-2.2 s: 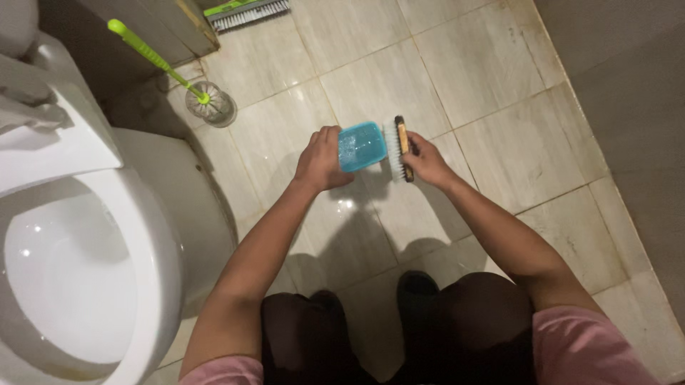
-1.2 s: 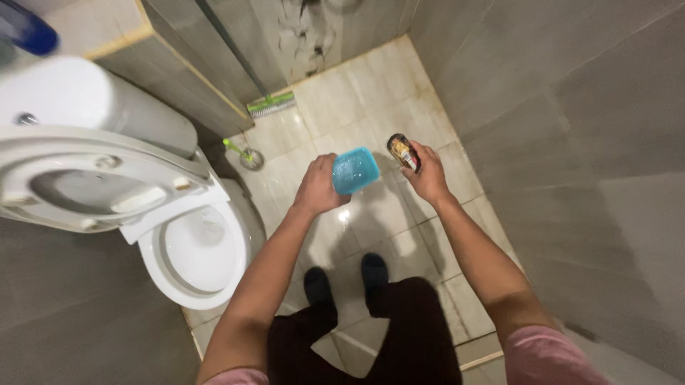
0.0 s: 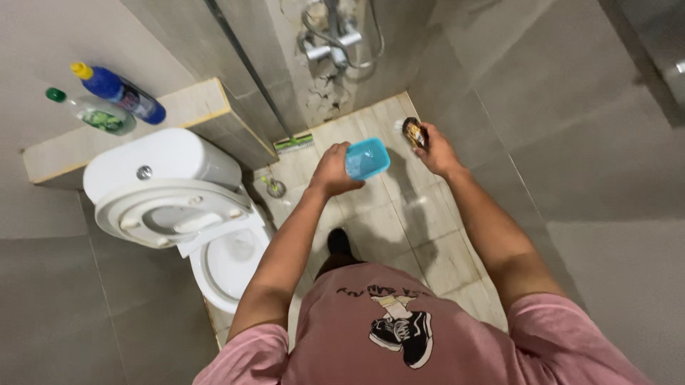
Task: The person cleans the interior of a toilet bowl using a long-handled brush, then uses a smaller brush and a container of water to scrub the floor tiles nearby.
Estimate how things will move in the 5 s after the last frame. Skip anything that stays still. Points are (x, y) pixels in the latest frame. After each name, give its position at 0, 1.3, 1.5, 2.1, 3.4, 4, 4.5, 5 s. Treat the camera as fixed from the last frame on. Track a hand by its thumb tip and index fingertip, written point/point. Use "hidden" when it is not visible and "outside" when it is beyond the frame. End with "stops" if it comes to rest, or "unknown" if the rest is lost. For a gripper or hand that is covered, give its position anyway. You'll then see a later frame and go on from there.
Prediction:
small blue plastic container: (366, 159) (364, 121) (361, 127) (351, 146) (344, 153) (346, 150) (344, 141) (347, 144)
small handheld scrub brush: (414, 135) (391, 116) (383, 121) (365, 140) (346, 152) (347, 147) (348, 141) (352, 136)
left hand: (360, 183)/(349, 148) (366, 138)/(348, 118) (363, 142)/(348, 123) (351, 157)/(340, 142) (353, 163)/(337, 148) (350, 159)/(337, 145) (346, 155)/(332, 138) (349, 154)/(337, 141)
right hand: (416, 151)/(422, 126) (389, 120)/(389, 116) (383, 124)/(383, 124) (372, 143)/(362, 132) (350, 152)/(349, 152) (354, 148)/(351, 148) (356, 144)/(349, 136) (363, 139)/(354, 128)

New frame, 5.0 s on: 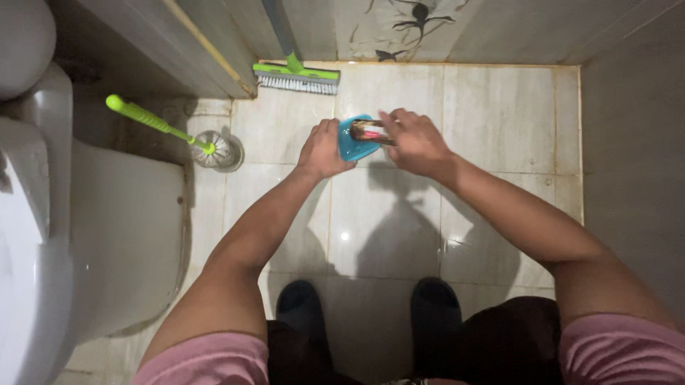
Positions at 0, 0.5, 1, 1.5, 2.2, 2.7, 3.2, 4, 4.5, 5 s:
small blue plastic container: (358, 139) (361, 130) (360, 126) (359, 124) (355, 133) (356, 137) (356, 140) (343, 136) (330, 135) (309, 136)
small handheld scrub brush: (371, 132) (417, 149) (419, 99) (404, 139) (424, 138) (396, 161) (428, 144) (392, 157) (399, 114) (391, 115)
left hand: (352, 162)/(339, 124) (360, 155)/(341, 118) (359, 154)/(338, 111) (359, 153)/(336, 114) (356, 158)/(335, 124) (358, 163)/(334, 125) (356, 164)/(334, 129) (351, 161)/(321, 128) (339, 158)/(307, 129) (321, 160)/(286, 132)
right hand: (391, 147)/(383, 115) (420, 167)/(428, 146) (416, 115)/(415, 91) (401, 151)/(405, 128) (429, 155)/(431, 140) (399, 176)/(405, 152) (426, 155)/(438, 138) (394, 168)/(394, 148) (401, 127)/(412, 104) (392, 131)/(402, 113)

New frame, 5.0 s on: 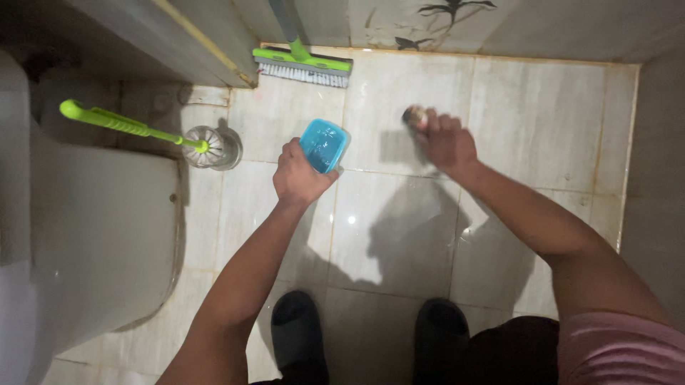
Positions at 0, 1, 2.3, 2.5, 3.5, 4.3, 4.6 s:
small blue plastic container: (323, 145) (322, 147) (308, 159) (308, 157) (307, 160) (316, 162) (320, 161)
small handheld scrub brush: (418, 120) (367, 126) (383, 98) (348, 133) (363, 174) (382, 182) (405, 124)
left hand: (336, 173)/(298, 140) (332, 169)/(298, 140) (320, 181)/(281, 153) (320, 182)/(281, 153) (320, 185)/(280, 155) (324, 188)/(291, 153) (325, 186)/(294, 151)
right hand: (419, 139)/(432, 117) (369, 142)/(378, 116) (384, 117)/(393, 87) (355, 149)/(360, 122) (369, 189)/(367, 161) (385, 196)/(387, 172) (402, 143)/(413, 114)

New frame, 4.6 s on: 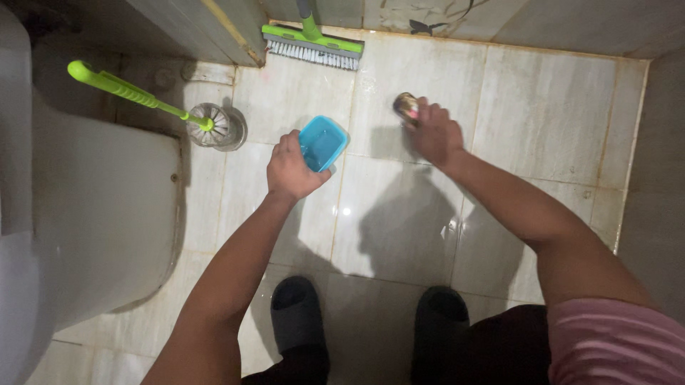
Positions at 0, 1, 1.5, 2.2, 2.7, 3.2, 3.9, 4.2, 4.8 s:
small blue plastic container: (322, 143) (323, 143) (322, 145) (318, 143) (320, 140) (327, 136) (378, 132) (388, 130) (385, 115)
small handheld scrub brush: (410, 111) (365, 134) (413, 113) (390, 136) (375, 167) (402, 125) (376, 119) (395, 120) (438, 106)
left hand: (327, 169)/(297, 132) (325, 169)/(295, 132) (325, 170)/(295, 132) (324, 168)/(294, 129) (322, 168)/(291, 125) (328, 167)/(306, 113) (364, 155)/(364, 103) (381, 156)/(381, 104) (376, 147)/(365, 99)
right hand: (406, 130)/(419, 101) (371, 149)/(378, 125) (410, 133)/(424, 107) (390, 152)/(400, 125) (378, 183)/(380, 152) (407, 146)/(414, 114) (394, 134)/(392, 110) (401, 129)/(406, 111) (450, 136)/(453, 103)

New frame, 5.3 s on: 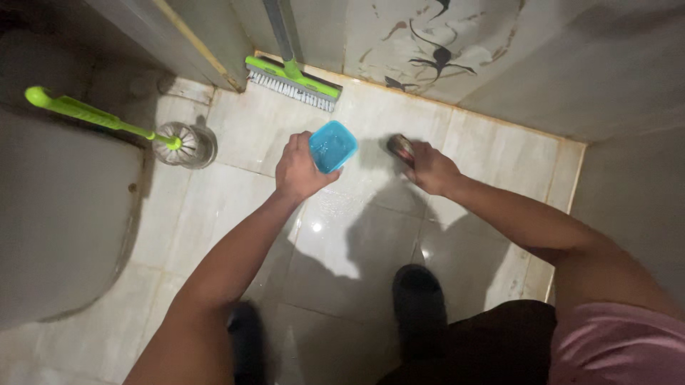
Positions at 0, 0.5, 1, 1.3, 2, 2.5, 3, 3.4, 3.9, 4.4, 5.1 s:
small blue plastic container: (332, 147) (347, 139) (348, 140) (341, 134) (367, 126) (378, 130) stops
small handheld scrub brush: (404, 151) (394, 138) (380, 113) (411, 134) (428, 151) (418, 131) (462, 116) (441, 141) (433, 110) (455, 115) (474, 123)
left hand: (336, 169)/(311, 135) (351, 164)/(324, 124) (351, 169)/(325, 126) (348, 159)/(318, 120) (369, 153)/(345, 114) (376, 153)/(359, 110) (379, 153)/(361, 110) (378, 154)/(361, 109) (379, 152)/(363, 112) (378, 150)/(360, 109) (381, 148)/(361, 106)
right hand: (405, 170)/(415, 146) (398, 153)/(408, 131) (382, 129)/(393, 112) (413, 146)/(421, 130) (427, 165)/(440, 148) (416, 147)/(428, 131) (455, 133)/(471, 119) (441, 155)/(449, 134) (435, 125)/(448, 103) (453, 130)/(470, 108) (475, 143)/(487, 118)

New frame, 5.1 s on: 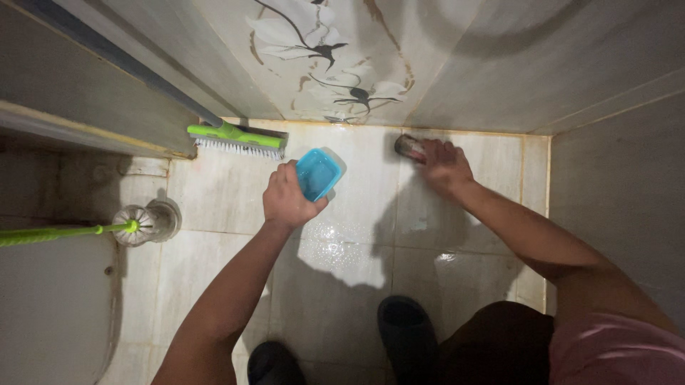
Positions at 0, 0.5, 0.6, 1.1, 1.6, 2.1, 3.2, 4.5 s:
small blue plastic container: (318, 174) (317, 173) (317, 173) (303, 176) (294, 180) (297, 180) (322, 177) (279, 182)
small handheld scrub brush: (413, 149) (352, 153) (363, 162) (352, 134) (369, 150) (344, 158) (414, 146) (347, 155)
left hand: (323, 196)/(295, 161) (322, 195)/(294, 161) (321, 195)/(294, 162) (311, 200)/(276, 167) (303, 202)/(273, 171) (305, 199)/(274, 169) (326, 199)/(299, 163) (289, 203)/(253, 174)
right hand: (418, 168)/(425, 141) (361, 166)/(363, 145) (371, 178)/(373, 158) (363, 146)/(363, 130) (381, 167)/(379, 140) (354, 173)/(354, 151) (421, 163)/(423, 138) (364, 170)/(357, 150)

